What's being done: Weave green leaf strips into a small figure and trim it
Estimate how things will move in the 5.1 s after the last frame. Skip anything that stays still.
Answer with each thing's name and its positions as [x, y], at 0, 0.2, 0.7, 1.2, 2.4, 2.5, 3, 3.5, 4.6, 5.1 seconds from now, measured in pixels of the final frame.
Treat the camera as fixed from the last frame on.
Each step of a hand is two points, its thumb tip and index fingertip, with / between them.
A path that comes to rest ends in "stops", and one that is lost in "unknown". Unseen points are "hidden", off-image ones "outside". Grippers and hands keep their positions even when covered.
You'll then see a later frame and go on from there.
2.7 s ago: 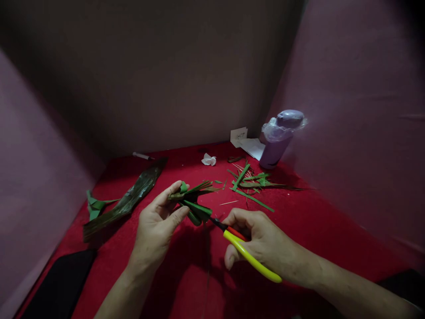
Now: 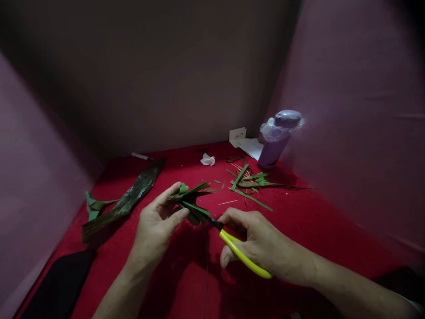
woven green leaf figure: [187, 200] [187, 200] [177, 195] [176, 197] [206, 201] [205, 202] stops
yellow and red handled scissors: [228, 237] [230, 237] [251, 226] [218, 203] [222, 208] stops
left hand: [189, 207]/[180, 183] [188, 207]/[180, 185] [180, 201]/[172, 184] [175, 204]/[170, 181] [201, 207]/[191, 198] [201, 209]/[194, 201] [200, 209]/[200, 202] [198, 212]/[203, 204] [195, 206]/[197, 204] [198, 211]/[198, 202]
right hand: [221, 259]/[223, 239] [225, 263]/[223, 237] [251, 237]/[243, 218] [223, 197]/[223, 197] [211, 207]/[210, 195] [212, 207]/[209, 195] [214, 212]/[208, 199] [213, 215]/[208, 201] [214, 211]/[212, 204] [213, 211]/[213, 207]

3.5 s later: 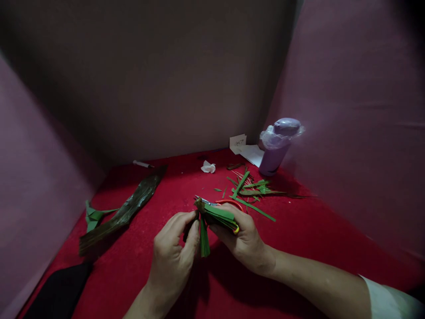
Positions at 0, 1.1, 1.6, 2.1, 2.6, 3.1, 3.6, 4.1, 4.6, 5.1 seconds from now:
woven green leaf figure: [208, 217] [207, 217] [207, 217] [206, 215] [211, 206] stops
left hand: [198, 225]/[203, 216] [195, 218]/[197, 216] [198, 224]/[198, 213] [196, 223]/[197, 210] [198, 230]/[206, 214] [190, 225]/[200, 214] [190, 221]/[199, 217] [190, 222]/[199, 219] [194, 228]/[205, 216] [194, 228]/[203, 220]
right hand: [213, 228]/[208, 213] [214, 223]/[212, 215] [214, 224]/[213, 218] [213, 223]/[214, 219] [215, 212]/[217, 210] [216, 213]/[217, 211] [215, 214]/[217, 214] [216, 214]/[216, 210] [215, 217]/[215, 209] [216, 218]/[215, 210]

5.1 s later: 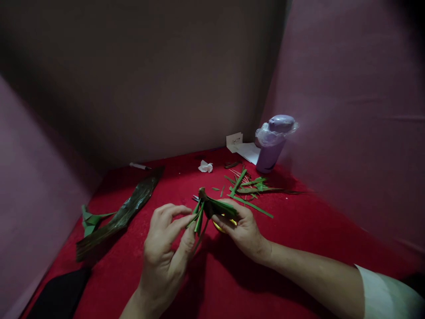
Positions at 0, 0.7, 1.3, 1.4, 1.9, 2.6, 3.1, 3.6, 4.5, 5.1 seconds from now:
woven green leaf figure: [205, 206] [206, 205] [197, 210] [196, 209] [200, 213] [195, 209] [195, 214] [193, 212] [186, 206] [189, 204]
yellow and red handled scissors: [218, 219] [218, 219] [218, 219] [218, 219] [215, 223] hidden hidden [233, 287] [207, 279] [202, 266]
left hand: [191, 228]/[200, 220] [195, 223]/[197, 218] [189, 227]/[194, 217] [186, 226]/[192, 216] [176, 230]/[189, 218] [180, 229]/[190, 218] [185, 229]/[189, 225] [183, 231]/[190, 222] [179, 230]/[187, 221] [184, 231]/[188, 218]
right hand: [213, 217]/[212, 210] [215, 215]/[211, 210] [221, 197]/[216, 197] [221, 204]/[222, 207] [222, 219]/[220, 213] [235, 292]/[217, 238] [264, 272]/[222, 275] [258, 259]/outside [214, 264]/[188, 267] [204, 250]/[193, 256]

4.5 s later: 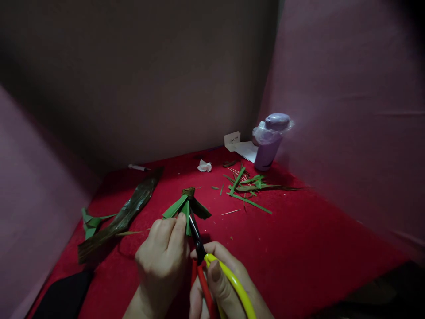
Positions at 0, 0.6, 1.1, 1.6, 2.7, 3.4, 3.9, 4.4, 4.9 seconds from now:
yellow and red handled scissors: [207, 268] [204, 259] [205, 260] [206, 264] [206, 264] [206, 265] [207, 266] [222, 238] [230, 224]
left hand: [180, 228]/[187, 219] [185, 229]/[189, 217] [186, 232]/[191, 217] [186, 233]/[190, 219] [186, 232]/[192, 217] [185, 233]/[190, 219] [186, 234]/[190, 221] [175, 224]/[181, 213] [175, 214]/[177, 212]
right hand: [214, 258]/[190, 264] [205, 246]/[194, 253] [208, 245]/[195, 260] [210, 249]/[195, 264] [214, 249]/[196, 269] [209, 255]/[196, 266] [208, 260]/[195, 267] unknown

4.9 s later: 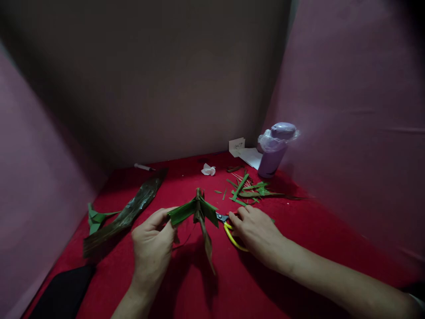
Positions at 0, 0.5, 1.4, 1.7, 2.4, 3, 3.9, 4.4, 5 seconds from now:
woven green leaf figure: [197, 206] [216, 235] [220, 249] [224, 246] [219, 248] [219, 245] [217, 250] stops
left hand: [180, 215]/[183, 213] [201, 223]/[198, 240] [209, 230]/[207, 234] [205, 220]/[208, 224] [209, 228]/[208, 229] [208, 225]/[206, 231] [209, 228]/[206, 232] [211, 227]/[208, 234] [211, 225]/[208, 233]
right hand: [236, 224]/[233, 221] [210, 221]/[206, 217] [215, 238]/[220, 234] [213, 234]/[220, 224] [213, 227]/[221, 228] [215, 219]/[221, 224] [213, 227]/[218, 230] [212, 228]/[222, 227] [211, 224]/[222, 228]

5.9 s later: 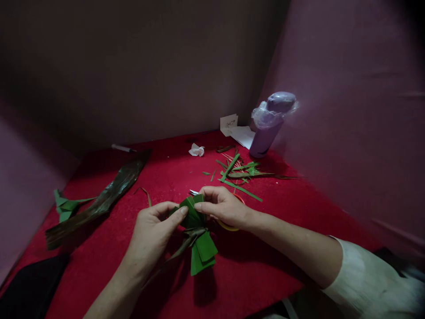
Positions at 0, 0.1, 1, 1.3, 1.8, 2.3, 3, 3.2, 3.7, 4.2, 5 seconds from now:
woven green leaf figure: [197, 231] [197, 230] [198, 228] [200, 228] [197, 224] [195, 229] [196, 229] [195, 229] [185, 203] [197, 203] [194, 222]
left hand: [193, 208]/[191, 215] [192, 208]/[190, 216] [189, 210]/[184, 214] [191, 213]/[190, 210] [189, 211]/[189, 209] [193, 209]/[186, 209] [193, 211]/[186, 212] [193, 210]/[185, 211] [169, 198]/[163, 197] [166, 203]/[166, 208] [190, 221]/[187, 199]
right hand: [193, 207]/[202, 208] [193, 207]/[201, 208] [196, 204]/[204, 206] [197, 205]/[205, 208] [198, 202]/[204, 206] [194, 206]/[201, 208] [194, 205]/[202, 208] [193, 205]/[200, 208] [205, 178]/[203, 187] [196, 196]/[198, 192] [196, 210]/[189, 201]

